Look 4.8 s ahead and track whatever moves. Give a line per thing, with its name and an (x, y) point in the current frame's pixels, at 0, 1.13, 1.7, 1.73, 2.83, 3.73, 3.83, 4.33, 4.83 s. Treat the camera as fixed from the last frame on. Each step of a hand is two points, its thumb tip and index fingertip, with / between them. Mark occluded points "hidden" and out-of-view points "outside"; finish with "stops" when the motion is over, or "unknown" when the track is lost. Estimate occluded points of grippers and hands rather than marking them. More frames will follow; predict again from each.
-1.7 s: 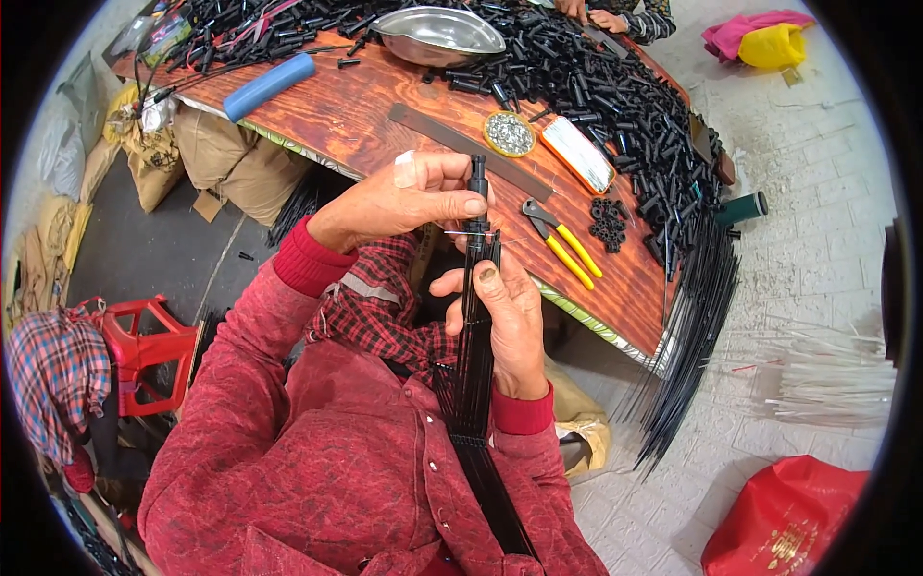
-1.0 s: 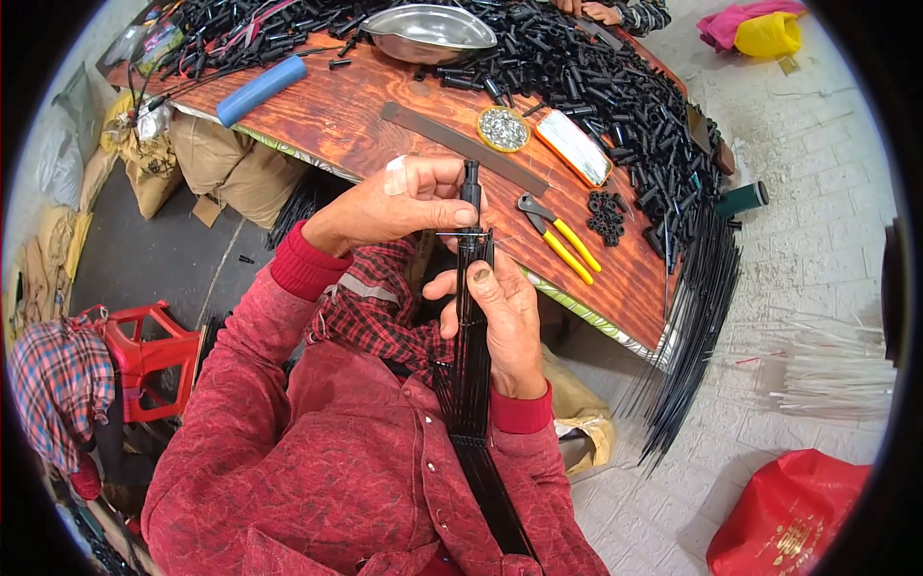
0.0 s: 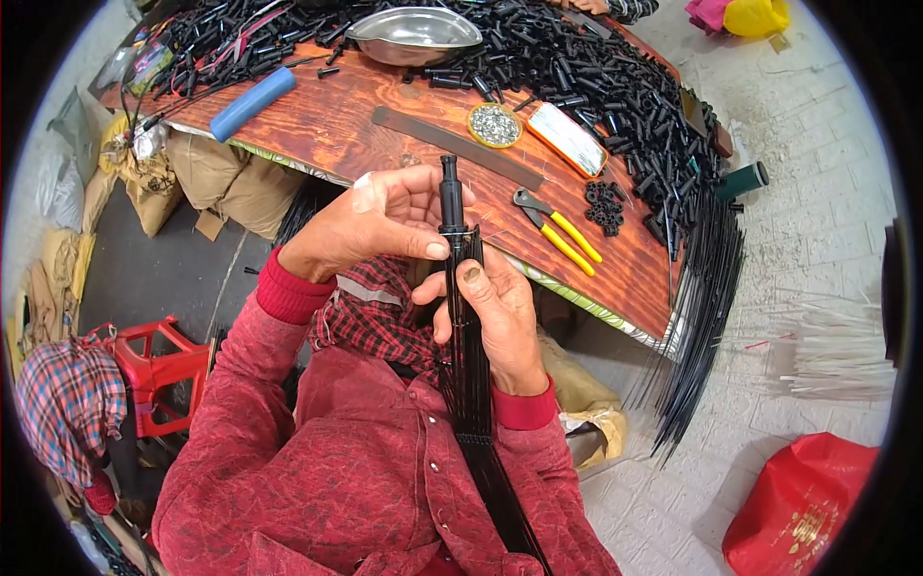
left hand: (446, 257)/(470, 200) (455, 240)/(471, 197) (453, 245)/(478, 199) (453, 239)/(478, 198) (450, 202)/(467, 201) (440, 232)/(473, 189) (443, 230)/(474, 188) (451, 227)/(477, 190) (452, 223)/(481, 195)

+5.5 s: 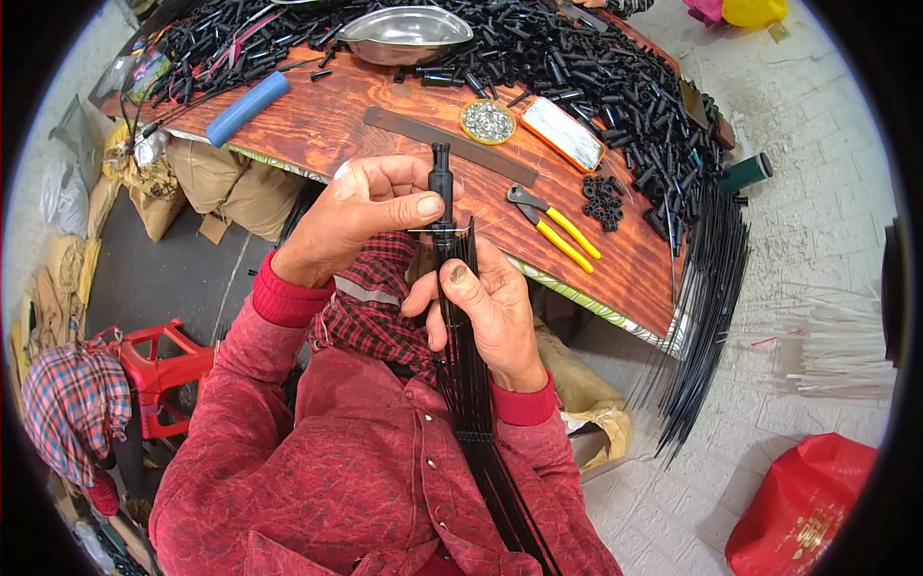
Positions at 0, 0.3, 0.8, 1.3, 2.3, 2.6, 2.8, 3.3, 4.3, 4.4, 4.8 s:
left hand: (439, 202)/(452, 198) (434, 203)/(444, 202) (433, 199)/(445, 196) (427, 232)/(447, 188) (443, 254)/(458, 194) (447, 253)/(461, 191) (445, 252)/(461, 191) (435, 248)/(458, 191) (418, 249)/(432, 200) (418, 249)/(433, 201) (414, 240)/(439, 195)
right hand: (455, 260)/(427, 242) (451, 260)/(423, 242) (457, 257)/(425, 240) (461, 258)/(430, 243) (464, 255)/(433, 237) (468, 255)/(436, 241) (466, 255)/(435, 245) (460, 256)/(427, 243) (445, 252)/(417, 244) (447, 252)/(418, 244) (437, 252)/(416, 241)

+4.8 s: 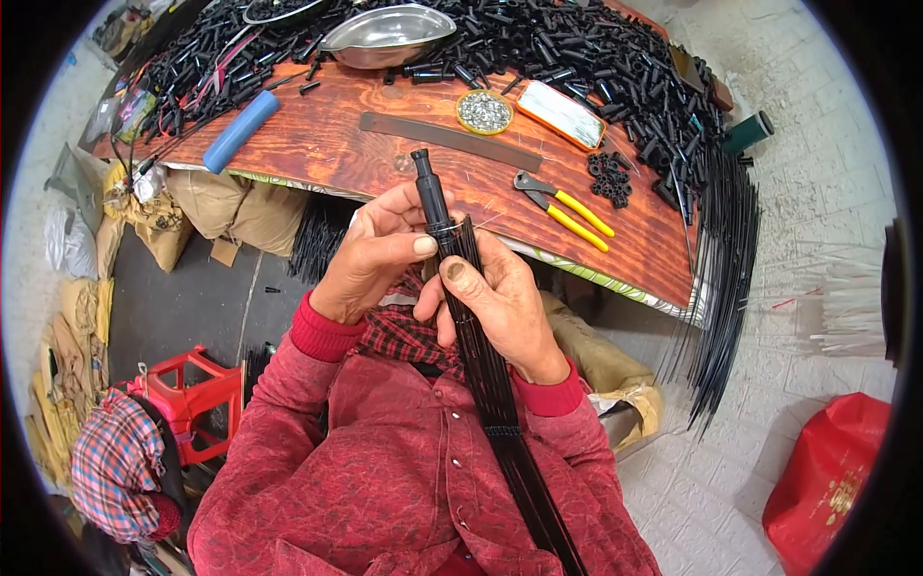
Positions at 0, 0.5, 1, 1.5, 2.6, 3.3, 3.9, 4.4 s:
black umbrella rib assembly with plastic runner: (480, 353) (485, 355) (494, 332) (485, 202) (407, 169) (415, 184) (415, 192) (409, 191)
left hand: (427, 243)/(446, 195) (432, 253)/(450, 201) (444, 195)/(458, 161) (479, 361)/(457, 208) (400, 104)/(411, 87) (403, 97)/(406, 77) (400, 103)/(399, 80) (402, 105)/(401, 82)
right hand: (452, 254)/(430, 244) (464, 253)/(432, 244) (483, 199)/(454, 192) (501, 120)/(487, 129) (407, 130)/(432, 88) (442, 143)/(448, 141) (432, 143)/(426, 152) (433, 141)/(436, 151)

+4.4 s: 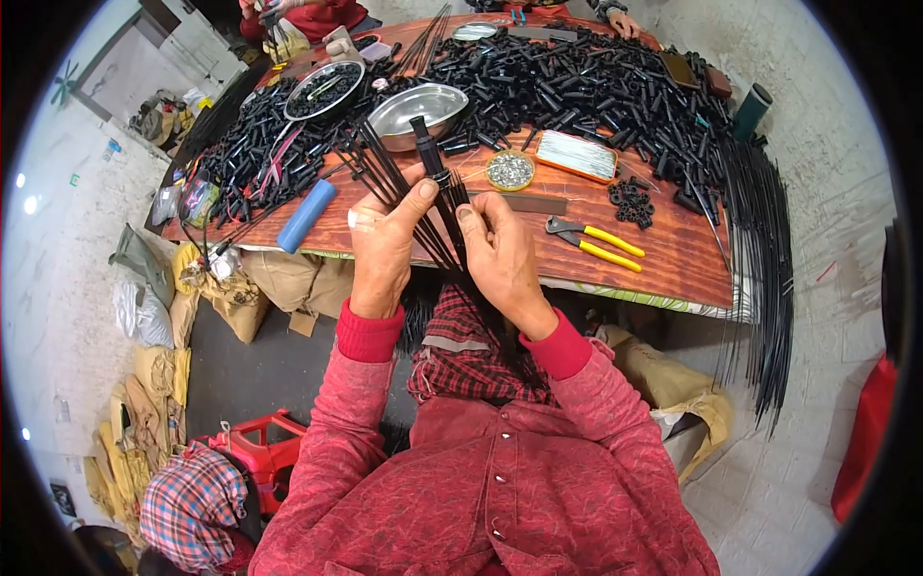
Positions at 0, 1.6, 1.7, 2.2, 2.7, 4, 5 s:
black umbrella rib assembly with plastic runner: (451, 252) (448, 262) (448, 263) (445, 264) (445, 270) (409, 182) (459, 260)
left hand: (431, 186)/(426, 167) (416, 215)/(416, 186) (416, 217)/(415, 186) (407, 214)/(410, 189) (413, 216)/(415, 192) (345, 126)/(371, 77) (405, 186)/(414, 160)
right hand: (462, 209)/(467, 216) (449, 231)/(453, 231) (448, 232)/(451, 233) (446, 234)/(449, 237) (444, 234)/(445, 243) (398, 170)/(425, 182) (462, 222)/(458, 231)

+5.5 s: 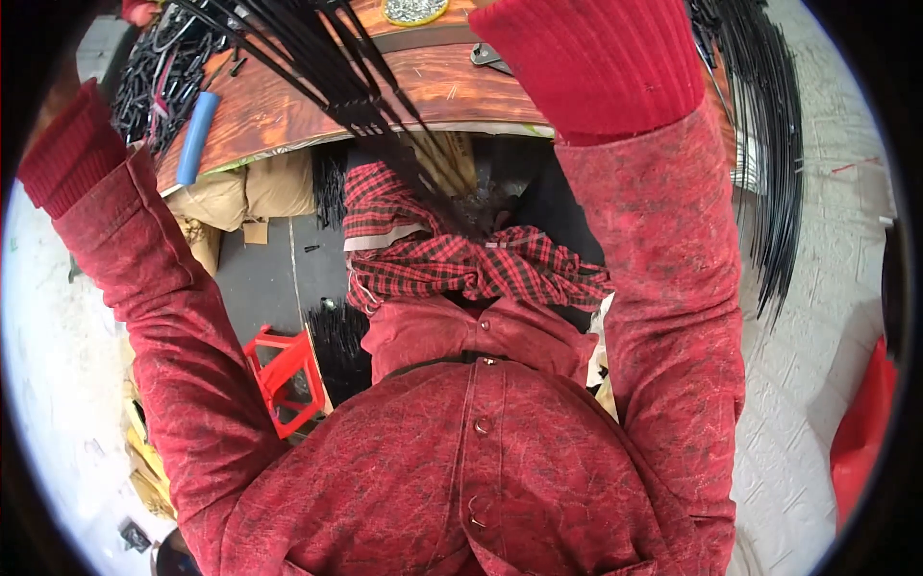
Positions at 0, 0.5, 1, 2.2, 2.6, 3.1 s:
black umbrella rib assembly with plastic runner: (329, 72) (377, 45) (395, 189) (366, 201) (366, 209) (368, 199)

